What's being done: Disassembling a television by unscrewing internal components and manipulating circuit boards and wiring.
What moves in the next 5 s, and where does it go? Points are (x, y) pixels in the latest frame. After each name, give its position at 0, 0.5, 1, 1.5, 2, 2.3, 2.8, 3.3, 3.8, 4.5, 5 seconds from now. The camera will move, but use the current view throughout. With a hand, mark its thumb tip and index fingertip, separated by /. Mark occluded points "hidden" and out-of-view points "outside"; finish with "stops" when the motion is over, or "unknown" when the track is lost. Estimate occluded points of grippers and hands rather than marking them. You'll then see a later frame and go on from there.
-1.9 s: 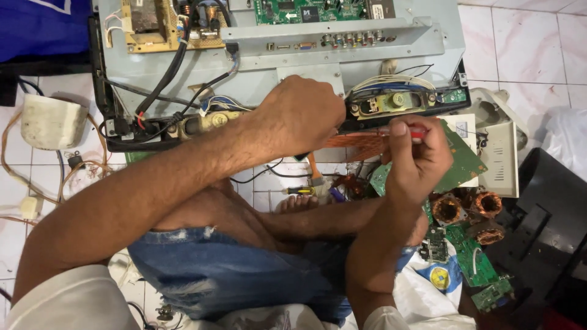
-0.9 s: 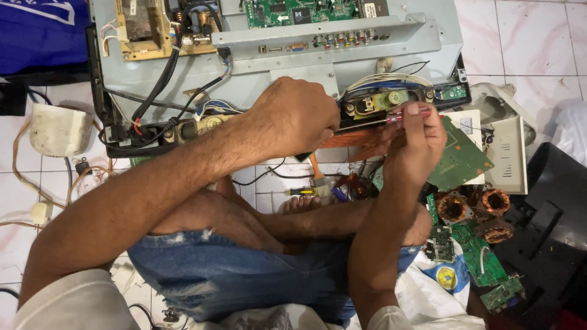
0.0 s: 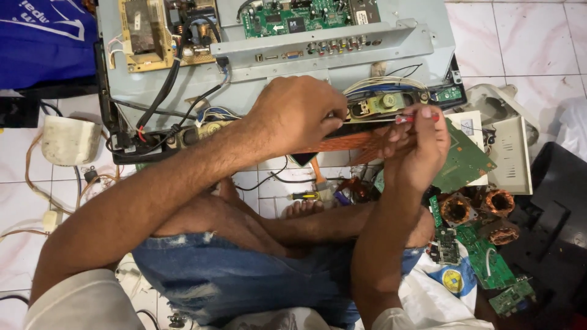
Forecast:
red-handled screwdriver: (398, 119) (403, 118) (391, 114) (366, 114) (348, 113) (348, 120) (384, 108) (382, 111) (375, 109) (371, 109) (365, 106)
left hand: (334, 124)/(334, 119) (334, 112)/(335, 111) (345, 85)/(345, 82) (340, 71)/(340, 63) (339, 53)/(340, 56) (339, 47)/(350, 61) (326, 44)/(333, 32) (309, 55)/(317, 28) (311, 59)/(317, 28) stops
right hand: (433, 111)/(414, 114) (434, 112)/(415, 111) (406, 120)/(404, 109) (378, 128)/(365, 124) (347, 132)/(336, 126) (356, 135)/(333, 139) (385, 124)/(365, 133) (382, 124)/(372, 141) (372, 120)/(362, 136) (368, 119)/(360, 130) (365, 119)/(363, 123)

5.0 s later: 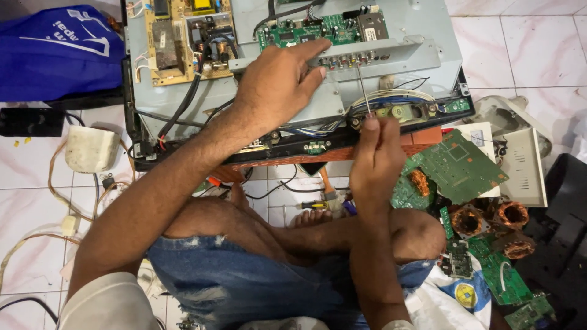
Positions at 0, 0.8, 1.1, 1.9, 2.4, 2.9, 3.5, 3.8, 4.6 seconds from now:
red-handled screwdriver: (370, 112) (372, 108) (382, 107) (382, 95) (373, 106) (371, 107) (373, 108) (376, 108) (395, 102)
left hand: (315, 71)/(325, 43) (318, 71)/(322, 42) (344, 64)/(331, 54) (345, 70)/(353, 51) (344, 67)/(349, 47) (343, 64)/(349, 45) (345, 65)/(349, 45) (347, 64)/(349, 45) (348, 57)/(345, 49)
right hand: (370, 123)/(368, 128) (370, 118)/(376, 113) (380, 116)/(390, 103) (381, 102)/(386, 94) (375, 113)/(379, 103) (372, 115)/(377, 104) (374, 115)/(379, 105) (378, 116)/(383, 105) (395, 112)/(406, 102)

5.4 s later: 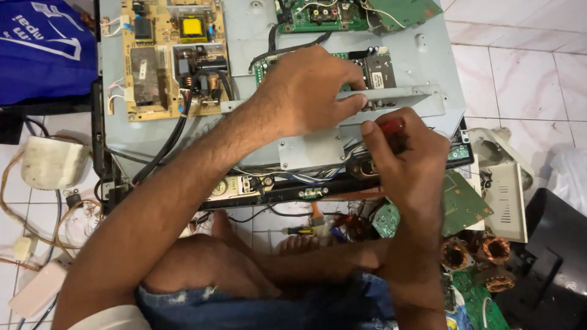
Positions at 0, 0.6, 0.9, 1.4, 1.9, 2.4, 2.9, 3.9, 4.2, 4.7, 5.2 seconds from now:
red-handled screwdriver: (383, 127) (404, 123) (442, 132) (550, 180) (519, 212) (475, 198) (440, 202) (421, 193) (418, 192) (404, 188) (398, 176)
left hand: (354, 99)/(349, 91) (354, 99)/(349, 91) (351, 90)/(354, 86) (425, 135)/(404, 167) (429, 161)/(424, 183) (405, 159)/(408, 145) (411, 125)/(406, 119) (409, 122)/(413, 121) (406, 120)/(411, 120) (411, 126)/(414, 125) (416, 131)/(416, 130)
right hand: (367, 128)/(375, 131) (394, 119)/(402, 122) (450, 119)/(456, 126) outside (548, 203)/(553, 214) (486, 205)/(497, 204) (442, 217)/(450, 191) (423, 208)/(425, 188) (419, 205)/(421, 184) (423, 200)/(410, 181) (420, 191)/(389, 182)

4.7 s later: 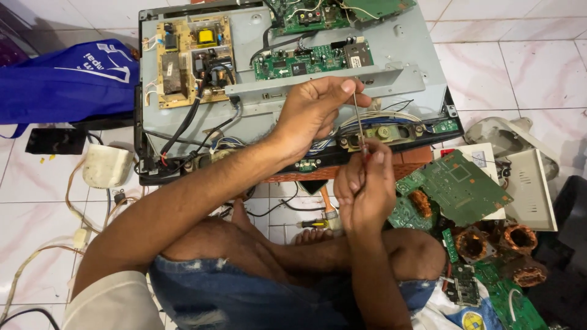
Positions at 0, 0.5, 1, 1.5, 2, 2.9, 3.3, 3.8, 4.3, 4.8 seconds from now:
red-handled screwdriver: (363, 145) (362, 140) (367, 142) (364, 137) (351, 136) (333, 134) (329, 134) (356, 132) (400, 180) (359, 187)
left hand: (350, 82)/(360, 88) (352, 85)/(362, 90) (348, 80)/(365, 89) (315, 72)/(322, 60) (309, 78)/(317, 69) (303, 77)/(305, 80) (301, 78)/(302, 82) (307, 66)/(312, 48) (350, 94)/(397, 130) (360, 109)/(397, 134)
right hand: (382, 154)/(367, 138) (382, 151)/(356, 147) (390, 149)/(359, 149) (379, 145)/(362, 145) (365, 143)/(347, 148) (339, 141)/(330, 146) (335, 142)/(326, 147) (358, 143)/(356, 142) (376, 171)/(384, 162) (342, 172)/(348, 163)

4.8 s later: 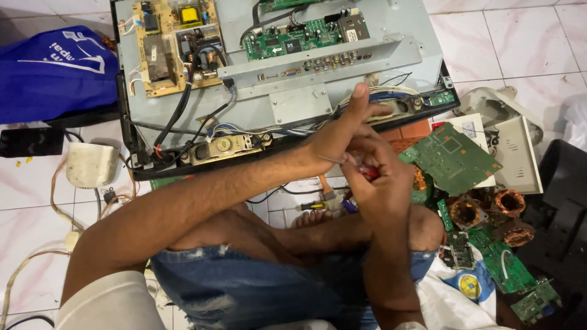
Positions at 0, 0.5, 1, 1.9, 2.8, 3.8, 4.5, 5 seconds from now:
red-handled screwdriver: (360, 169) (359, 169) (361, 173) (411, 159) (384, 143) (387, 141) (353, 127) (365, 124)
left hand: (359, 86)/(394, 112) (355, 98)/(385, 114) (353, 101)/(387, 145) (384, 140)/(386, 133) (343, 82)/(350, 88) (346, 91)/(344, 95) (342, 75)/(337, 79) (334, 69)/(344, 64)
right hand: (342, 154)/(347, 145) (340, 158)/(342, 153) (346, 164)/(347, 160) (394, 138)/(396, 136) (385, 154)/(383, 137) (393, 149)/(389, 140) (362, 140)/(347, 136) (374, 136)/(357, 134)

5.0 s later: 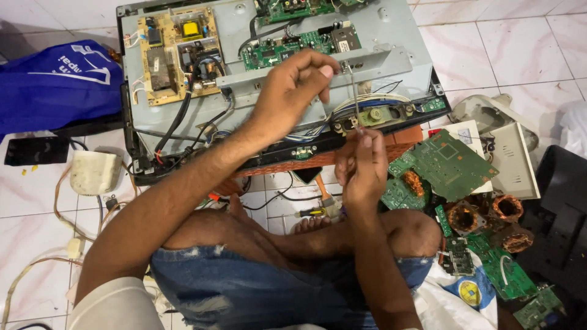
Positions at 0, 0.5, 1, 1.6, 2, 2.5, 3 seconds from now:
red-handled screwdriver: (359, 126) (353, 123) (350, 122) (348, 119) (353, 118) (353, 115) (348, 116)
left hand: (327, 75)/(336, 70) (319, 79)/(327, 61) (318, 78)/(322, 52) (320, 79)/(322, 47) (317, 80)/(319, 50) (316, 82)/(319, 53) (317, 85)/(320, 53)
right hand: (367, 138)/(351, 136) (358, 135)/(347, 135) (353, 132)/(344, 133) (354, 127)/(339, 136) (349, 130)/(363, 114) (355, 123)/(357, 121) (347, 124)/(352, 127)

